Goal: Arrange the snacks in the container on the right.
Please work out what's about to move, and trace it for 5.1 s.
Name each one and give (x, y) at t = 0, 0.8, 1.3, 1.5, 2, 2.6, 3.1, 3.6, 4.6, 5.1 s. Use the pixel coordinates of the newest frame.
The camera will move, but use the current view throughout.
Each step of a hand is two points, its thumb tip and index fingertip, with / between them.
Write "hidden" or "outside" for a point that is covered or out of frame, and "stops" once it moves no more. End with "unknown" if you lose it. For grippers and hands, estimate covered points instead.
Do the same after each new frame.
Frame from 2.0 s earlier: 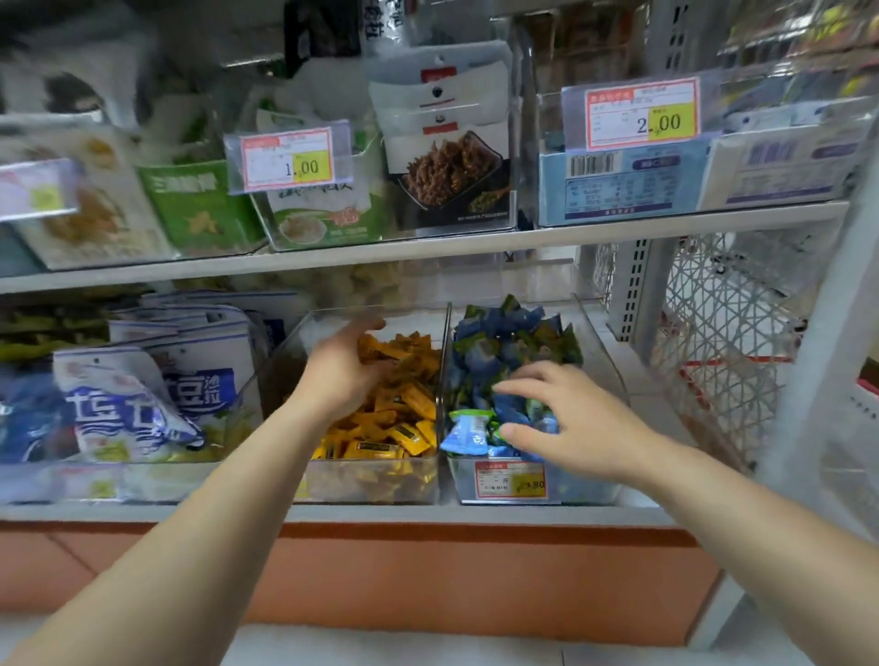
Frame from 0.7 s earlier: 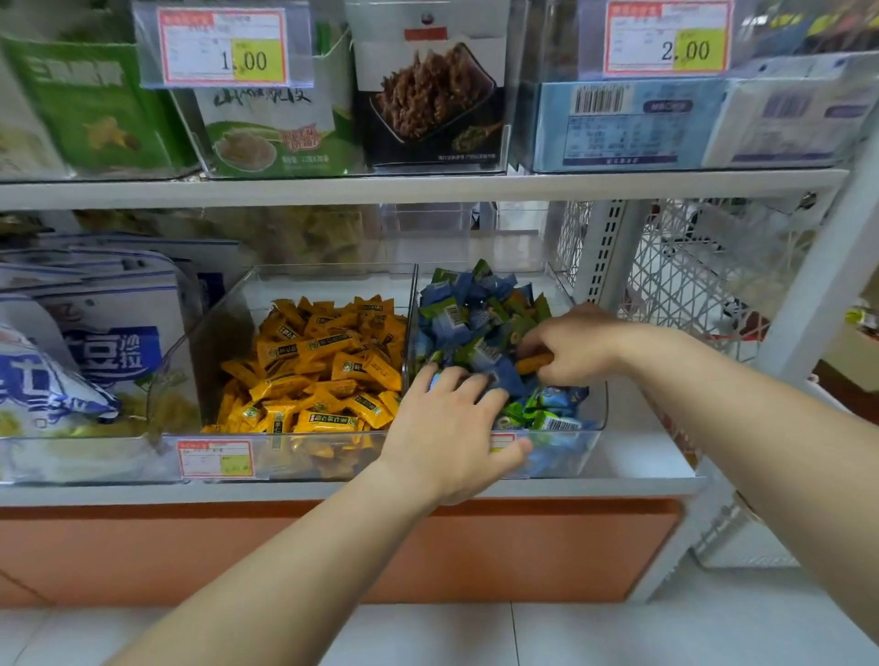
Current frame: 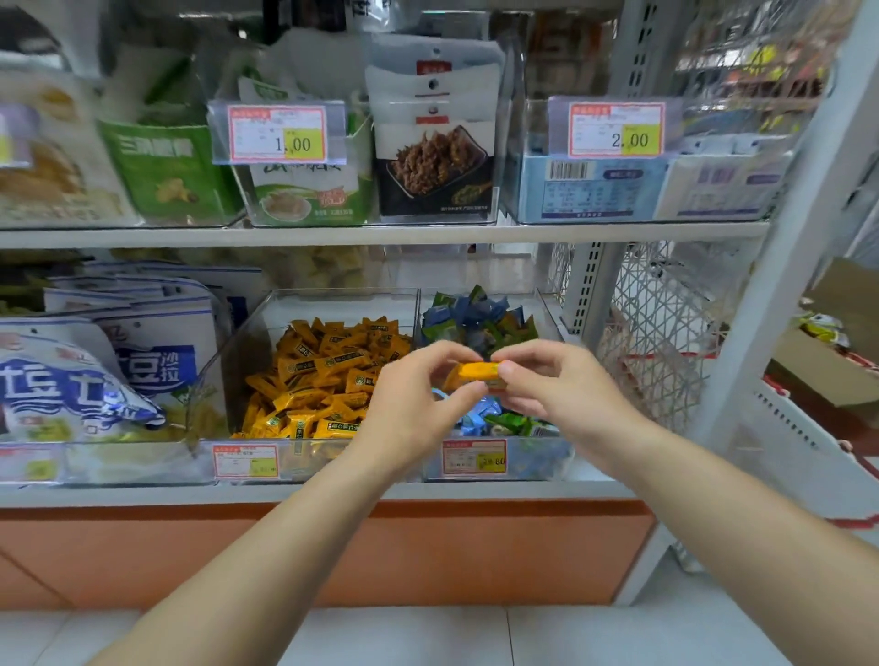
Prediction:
handful of orange wrapped candies: hidden hidden (536, 341) (536, 341) (533, 333) (530, 341) (529, 342) (508, 297) (484, 334) (494, 316)
left hand: (486, 383)/(484, 363) (551, 348)/(547, 318) (538, 351)/(501, 363) (539, 345)/(496, 346) (548, 357)/(519, 339) (542, 367)/(535, 329) (536, 363)/(537, 341) (516, 297)/(511, 282) (491, 309)/(485, 313) (481, 335)/(495, 306)
right hand: (495, 369)/(490, 360) (557, 395)/(563, 341) (558, 397)/(565, 339) (559, 381)/(560, 341) (554, 381)/(563, 345) (556, 386)/(565, 344) (557, 386)/(565, 344) (545, 339)/(557, 303) (467, 346)/(470, 308) (502, 327)/(499, 320)

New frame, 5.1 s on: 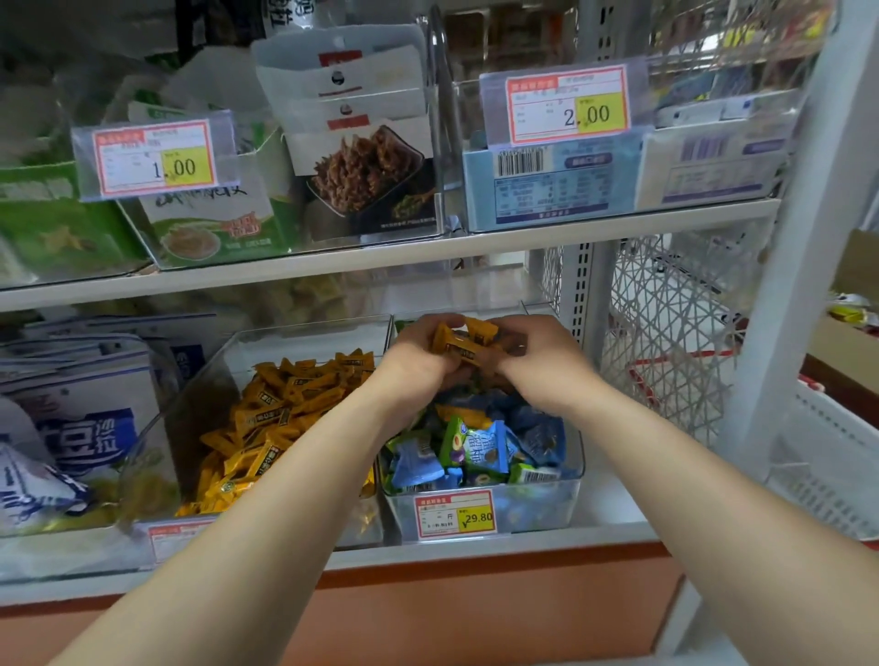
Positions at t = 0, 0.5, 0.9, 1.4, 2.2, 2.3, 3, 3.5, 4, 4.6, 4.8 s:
handful of orange wrapped candies: (464, 342) (418, 349) hidden hidden hidden hidden hidden hidden hidden hidden hidden
orange wrapped candy: (464, 415) (464, 415) (452, 392) hidden hidden hidden (405, 397) hidden hidden hidden hidden
left hand: (455, 363)/(468, 329) (421, 347)/(422, 331) (324, 361)/(300, 325) (332, 376)/(304, 339) (392, 429)/(377, 381) (392, 428)/(379, 382) (435, 398)/(421, 359) (416, 338)/(409, 322) (529, 396)/(527, 391) (525, 378)/(521, 375) (521, 399)/(521, 385)
right hand: (477, 353)/(471, 346) (464, 341)/(459, 325) (453, 384)/(451, 380) (474, 331)/(465, 333) (432, 367)/(438, 369) (439, 366)/(441, 368) (467, 397)/(458, 398) (548, 401)/(549, 355) (550, 405)/(552, 372) (558, 403)/(543, 383) (555, 404)/(544, 377)

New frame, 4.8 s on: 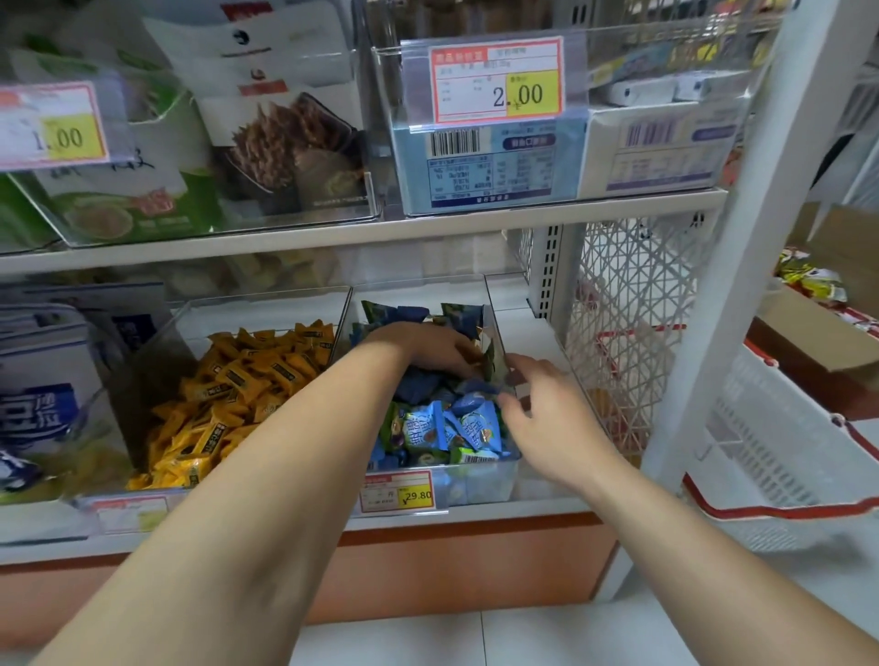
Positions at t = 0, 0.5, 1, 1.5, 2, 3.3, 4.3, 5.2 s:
orange wrapped candy: (458, 350) (458, 350) (479, 366) (372, 354) (219, 407) hidden hidden hidden
orange wrapped candy: hidden hidden hidden hidden hidden (424, 335) (454, 354) hidden
left hand: (476, 376)/(480, 361) (441, 309)/(454, 309) (481, 374)/(468, 370) (393, 363)/(406, 353) (287, 403)/(273, 365) (388, 428)/(372, 371) (450, 423)/(448, 382) (440, 429)/(442, 403)
right hand: (500, 387)/(493, 359) (498, 386)/(496, 355) (496, 383)/(503, 356) (411, 343)/(382, 337) (282, 377)/(266, 380) (418, 306)/(413, 308) (456, 336)/(442, 333) (434, 342)/(437, 322)

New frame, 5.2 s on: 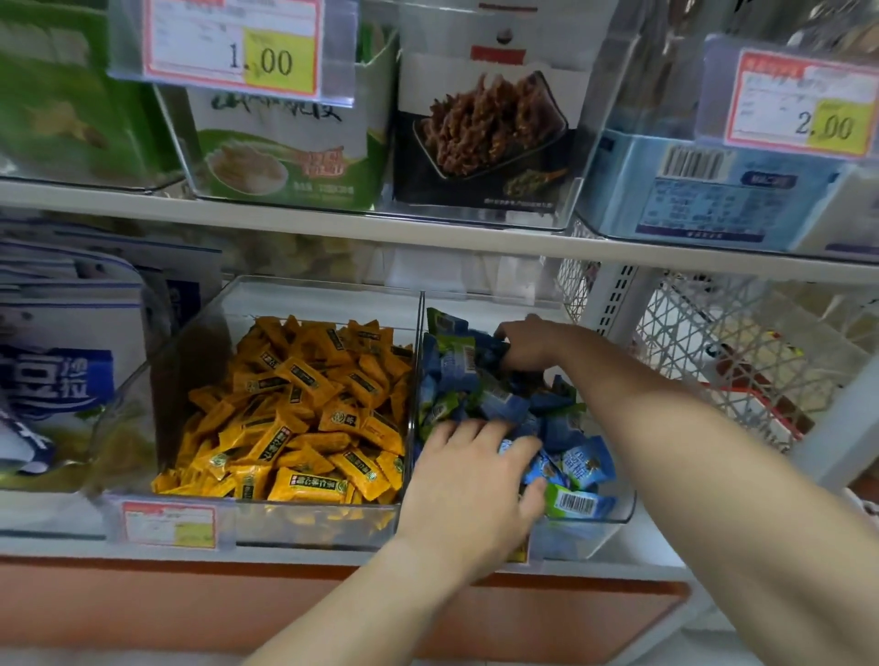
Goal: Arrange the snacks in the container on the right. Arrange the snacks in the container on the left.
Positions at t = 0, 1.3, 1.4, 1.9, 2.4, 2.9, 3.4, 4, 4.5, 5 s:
small bunch of orange wrapped candies: hidden hidden hidden hidden hidden hidden hidden (561, 341) (561, 348) (543, 364)
left hand: (540, 473)/(531, 440) (535, 475)/(522, 414) (534, 474)/(520, 415) (531, 481)/(513, 439) (536, 465)/(509, 409) (560, 335)/(564, 330) (582, 409)/(556, 396) (565, 327)/(559, 325) (560, 334)/(555, 337) (548, 352)/(510, 309)
right hand: (500, 366)/(500, 345) (469, 342)/(491, 355) (466, 348)/(487, 357) (469, 368)/(482, 361) (498, 395)/(494, 367) (598, 457)/(612, 378) (598, 477)/(620, 384) (586, 452)/(609, 381) (541, 356)/(538, 320) (517, 390)/(548, 341)

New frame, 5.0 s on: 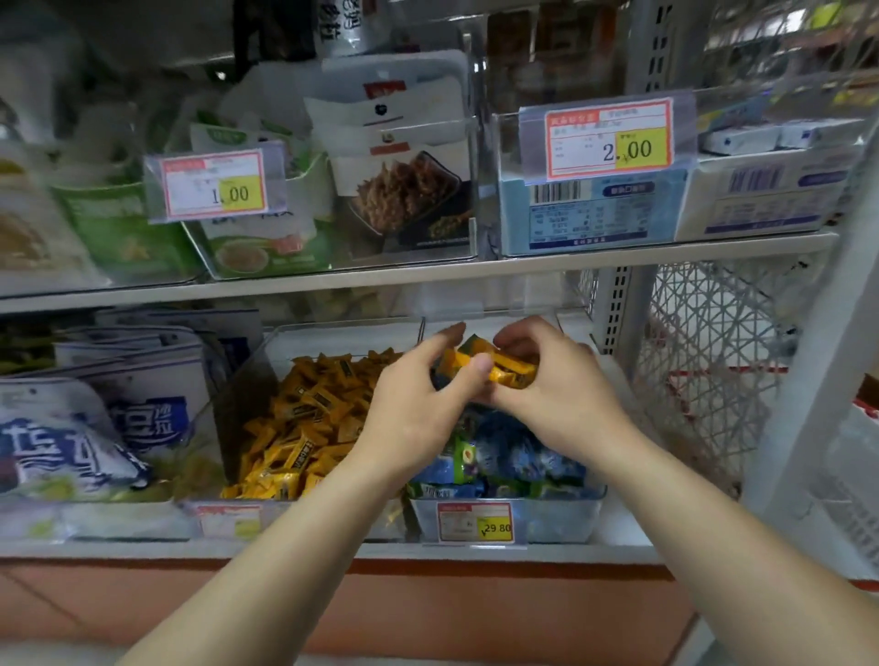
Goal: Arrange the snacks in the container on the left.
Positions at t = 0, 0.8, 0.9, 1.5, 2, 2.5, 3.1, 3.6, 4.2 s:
left hand: (487, 355)/(466, 324) (415, 410)/(398, 371) (425, 428)/(409, 378) (422, 432)/(405, 376) (423, 430)/(404, 374) (423, 428)/(404, 375) (423, 429)/(403, 377) (423, 428)/(405, 377) (450, 447)/(406, 382)
right hand: (467, 389)/(496, 346) (410, 417)/(412, 379) (432, 420)/(429, 381) (451, 396)/(450, 374) (434, 404)/(440, 385) (451, 350)/(452, 343) (470, 398)/(449, 380) (455, 371)/(453, 366) (449, 412)/(458, 393)

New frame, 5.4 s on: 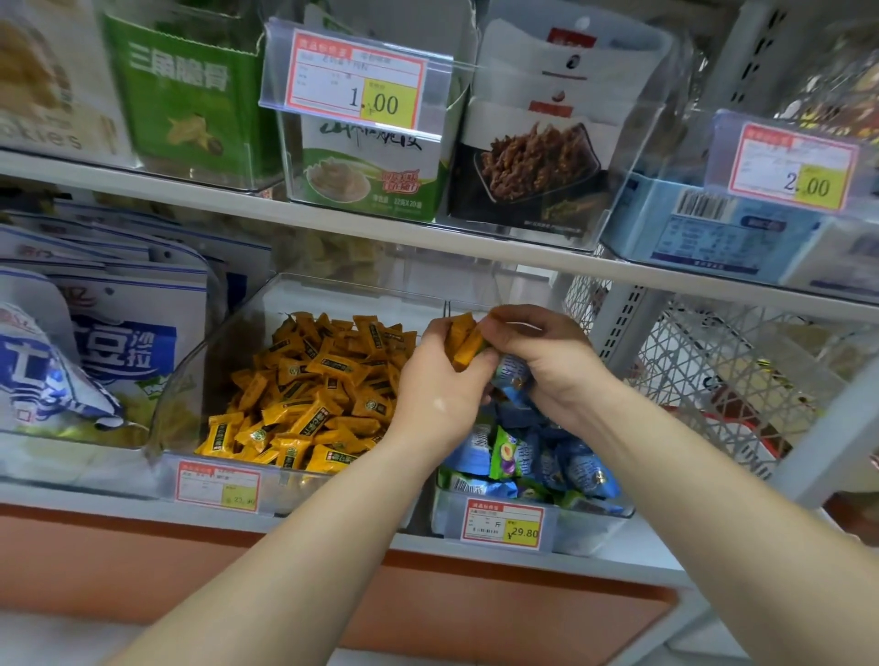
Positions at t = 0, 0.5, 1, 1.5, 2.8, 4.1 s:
small bunch of orange wrapped candies: (463, 339) (403, 326) hidden hidden hidden hidden
small bunch of orange wrapped candies: hidden (470, 366) (470, 366) (470, 366) (459, 365) (360, 313)
left hand: (493, 344)/(479, 334) (424, 332)/(394, 307) (469, 402)/(452, 369) (459, 378)/(444, 340) (398, 353)/(400, 348) (382, 303)/(365, 309)
right hand: (483, 326)/(486, 317) (514, 335)/(523, 325) (502, 391)/(509, 385) (504, 327)/(493, 326) (438, 390)/(439, 373) (387, 346)/(374, 302)

